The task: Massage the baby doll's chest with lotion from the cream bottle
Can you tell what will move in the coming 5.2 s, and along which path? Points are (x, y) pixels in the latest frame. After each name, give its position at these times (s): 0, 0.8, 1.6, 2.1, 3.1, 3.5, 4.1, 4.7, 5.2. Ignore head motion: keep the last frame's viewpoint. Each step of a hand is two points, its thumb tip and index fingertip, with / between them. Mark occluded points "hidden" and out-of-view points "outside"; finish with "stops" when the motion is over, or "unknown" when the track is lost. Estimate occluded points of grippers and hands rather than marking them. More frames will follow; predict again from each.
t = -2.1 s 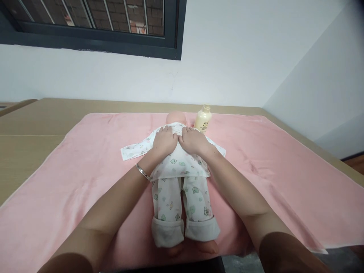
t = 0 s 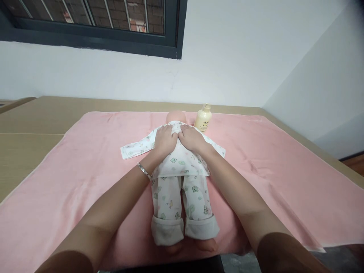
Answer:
left hand: (173, 133)/(173, 127) (173, 132)/(173, 128) (172, 131)/(173, 131) (173, 133)/(174, 133) (174, 137)/(176, 140) (173, 129)/(173, 131) (174, 131)/(173, 131) (173, 131)/(174, 131) (174, 131)/(173, 128)
right hand: (181, 131)/(180, 131) (180, 132)/(180, 131) (178, 135)/(180, 132) (180, 133)/(180, 131) (181, 130)/(179, 130) (180, 133)/(180, 138) (181, 133)/(181, 139) (178, 133)/(179, 135) (180, 131)/(180, 134)

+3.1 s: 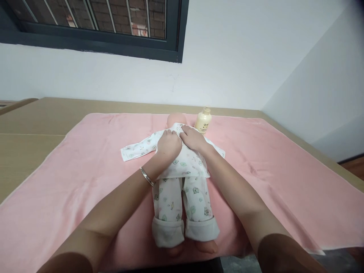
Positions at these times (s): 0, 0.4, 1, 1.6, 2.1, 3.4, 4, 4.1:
left hand: (175, 139)/(176, 142) (173, 131)/(173, 133) stops
right hand: (182, 132)/(180, 132) (181, 135)/(181, 140) (181, 135)/(182, 141) (179, 135)/(180, 137) stops

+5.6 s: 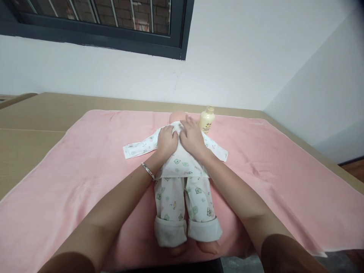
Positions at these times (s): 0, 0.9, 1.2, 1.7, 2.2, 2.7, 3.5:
left hand: (174, 132)/(175, 127) (175, 132)/(176, 130) (178, 128)/(181, 125) (199, 97)/(202, 97) (197, 98)/(203, 102) (196, 97)/(201, 103) (182, 107)/(191, 104)
right hand: (184, 131)/(179, 123) (181, 131)/(184, 129) (186, 125)/(181, 120) (210, 110)/(207, 95) (205, 113)/(204, 104) (205, 112)/(202, 109) (200, 116)/(204, 104)

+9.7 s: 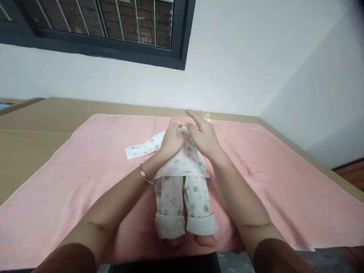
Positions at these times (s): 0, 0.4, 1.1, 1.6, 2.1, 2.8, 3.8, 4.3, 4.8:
left hand: (182, 130)/(184, 126) (168, 132)/(173, 129) (171, 133)/(175, 132) (171, 134)/(174, 132) (171, 133)/(174, 131) (175, 134)/(175, 135) (177, 135)/(175, 137) (176, 135)/(176, 134) (179, 136)/(175, 132)
right hand: (188, 123)/(182, 109) (182, 137)/(175, 128) (175, 140)/(173, 132) (177, 136)/(179, 132) (179, 135)/(184, 132) (181, 136)/(182, 139) (181, 133)/(183, 135) stops

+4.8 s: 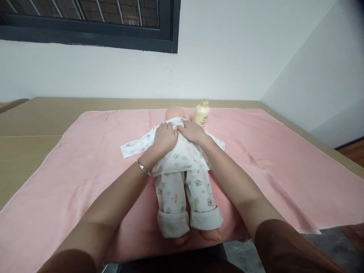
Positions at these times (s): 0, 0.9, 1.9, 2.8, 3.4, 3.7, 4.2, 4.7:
right hand: (180, 125)/(182, 127) (179, 126)/(180, 128) (180, 125)/(180, 129) (180, 124)/(180, 128) (180, 124)/(181, 125) (179, 131)/(180, 136) (177, 129)/(180, 133) (177, 124)/(180, 127)

